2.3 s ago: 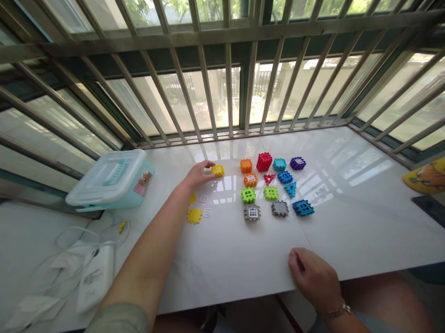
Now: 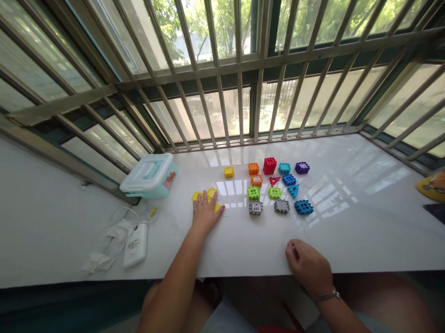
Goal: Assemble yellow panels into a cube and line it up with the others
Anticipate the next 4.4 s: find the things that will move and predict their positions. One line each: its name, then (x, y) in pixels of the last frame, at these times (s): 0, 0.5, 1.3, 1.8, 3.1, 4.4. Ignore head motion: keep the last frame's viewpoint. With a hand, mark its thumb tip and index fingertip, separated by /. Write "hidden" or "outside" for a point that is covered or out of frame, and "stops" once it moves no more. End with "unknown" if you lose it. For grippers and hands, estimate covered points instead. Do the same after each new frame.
solid yellow square panel: (218, 208) (218, 208) (209, 211) (214, 207) (212, 208) (211, 202)
left hand: (223, 206)/(216, 193) (216, 206)/(214, 197) (203, 201)/(203, 202) (205, 203)/(205, 204) (212, 208)/(206, 200) (204, 210)/(205, 198)
right hand: (290, 246)/(291, 249) (290, 245)/(291, 247) (213, 218)/(217, 208) (218, 212)/(216, 205) (217, 217)/(217, 201) (216, 210)/(217, 201)

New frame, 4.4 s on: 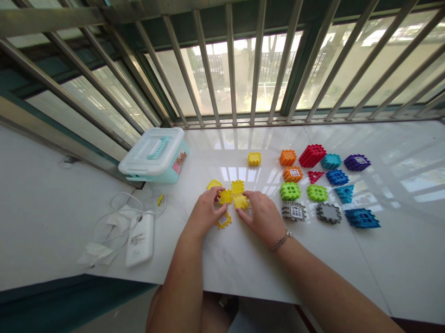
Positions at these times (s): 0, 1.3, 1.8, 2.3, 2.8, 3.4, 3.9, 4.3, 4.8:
solid yellow square panel: (241, 202) (239, 197) (239, 199) (238, 201) (237, 200) (237, 201) (234, 203) (231, 211) (229, 211)
solid yellow square panel: (226, 197) (236, 199) (236, 200) hidden hidden hidden hidden hidden hidden
left hand: (223, 205)/(225, 190) (234, 199)/(235, 189) (236, 202)/(234, 191) (236, 204)/(235, 193) (235, 203)/(234, 192) (235, 204)/(235, 193) (229, 197)/(234, 194) (223, 203)/(232, 199) (224, 205)/(230, 197)
right hand: (240, 208)/(242, 196) (238, 206)/(242, 195) (236, 208)/(241, 194) (238, 208)/(237, 194) (239, 209)/(237, 194) (239, 209)/(236, 195) (235, 212)/(239, 197) (233, 223)/(240, 202) (231, 223)/(236, 204)

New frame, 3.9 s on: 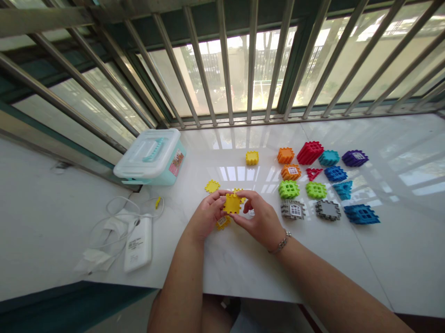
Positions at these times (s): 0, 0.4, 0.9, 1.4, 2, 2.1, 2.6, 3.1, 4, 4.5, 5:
solid yellow square panel: (232, 203) (230, 211) (227, 212) (239, 198) (236, 208) (236, 208) (237, 203) (236, 200) (230, 208) stops
solid yellow square panel: (212, 186) (212, 186) (212, 186) (212, 186) (216, 190) (217, 191) (219, 194) (229, 199) (228, 208) stops
left hand: (227, 197)/(232, 195) (221, 204)/(230, 200) (222, 206)/(228, 198) (216, 190)/(219, 192) (218, 195)/(216, 193) (219, 196)/(215, 194) (224, 197)/(217, 189) (227, 196)/(225, 193) (230, 206)/(225, 201) (233, 206)/(227, 198) (233, 205)/(227, 198)
right hand: (234, 213)/(237, 197) (231, 223)/(238, 202) (230, 224)/(234, 204) (238, 209)/(247, 193) (237, 216)/(237, 203) (237, 215)/(237, 202) (238, 211)/(240, 197) (236, 210)/(240, 195) (234, 217)/(233, 198) (235, 215)/(235, 199) (233, 216)/(231, 199)

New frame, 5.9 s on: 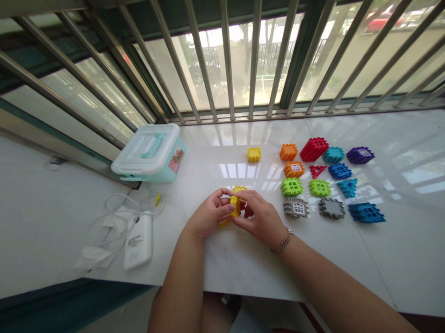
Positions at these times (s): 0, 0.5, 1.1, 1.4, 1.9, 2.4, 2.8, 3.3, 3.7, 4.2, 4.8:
solid yellow square panel: (236, 206) (236, 206) (242, 199) (245, 201) (244, 202) (240, 206) (237, 209) (241, 212) (261, 164) (253, 151) (253, 150)
solid yellow square panel: (234, 206) (235, 206) (241, 201) (244, 203) (243, 204) (240, 208) (236, 213) hidden hidden hidden hidden
solid yellow square panel: (240, 189) (240, 189) (240, 189) (240, 189) (236, 194) (234, 196) stops
left hand: (236, 206)/(232, 197) (236, 205)/(233, 196) (225, 187)/(223, 192) (230, 198)/(233, 189) (230, 201)/(231, 197) (229, 195)/(230, 195) (227, 195)/(229, 196) (223, 191)/(224, 194) stops
right hand: (234, 215)/(233, 198) (233, 214)/(234, 199) (237, 207)/(243, 193) (239, 207)/(245, 193) (239, 208)/(243, 194) (237, 213)/(239, 199) (233, 225)/(234, 205) (239, 224)/(237, 206) (258, 173)/(258, 158) (253, 159)/(251, 147) (251, 159)/(251, 147)

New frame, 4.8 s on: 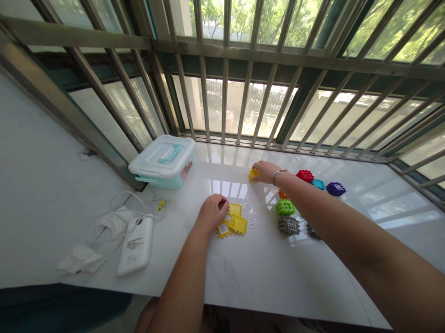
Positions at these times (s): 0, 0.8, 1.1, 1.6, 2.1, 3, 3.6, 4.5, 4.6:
solid yellow square panel: (255, 172) (253, 172) (252, 173) (255, 178) (259, 180) (257, 177) (257, 177) hidden hidden
solid yellow square panel: (238, 224) (238, 224) (238, 224) (238, 224) (238, 224) (238, 224) (238, 223) (260, 176) (260, 176)
right hand: (253, 179)/(253, 169) (251, 183)/(251, 172) (251, 183)/(252, 173) (255, 189)/(253, 178) (258, 191)/(258, 180) (255, 185)/(252, 170) (239, 234)/(234, 217) (260, 182)/(254, 166) (260, 182)/(254, 166)

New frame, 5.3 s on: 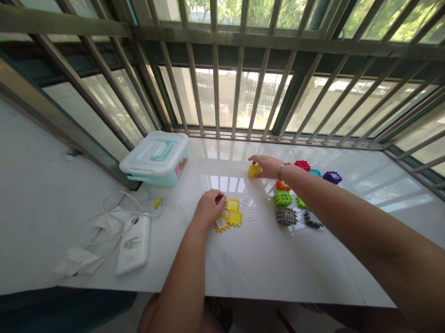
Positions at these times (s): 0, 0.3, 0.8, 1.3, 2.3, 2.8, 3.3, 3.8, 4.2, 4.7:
solid yellow square panel: (235, 218) (235, 218) (235, 218) (234, 219) (258, 243) (257, 243) (266, 199) (260, 169) stops
right hand: (256, 176)/(249, 161) (257, 176)/(249, 161) (255, 174)/(249, 159) (233, 230)/(231, 211) (257, 252)/(258, 227) (256, 251)/(253, 231) (263, 207)/(264, 189) (257, 174)/(258, 160) (254, 173)/(255, 159) (253, 173)/(252, 159)

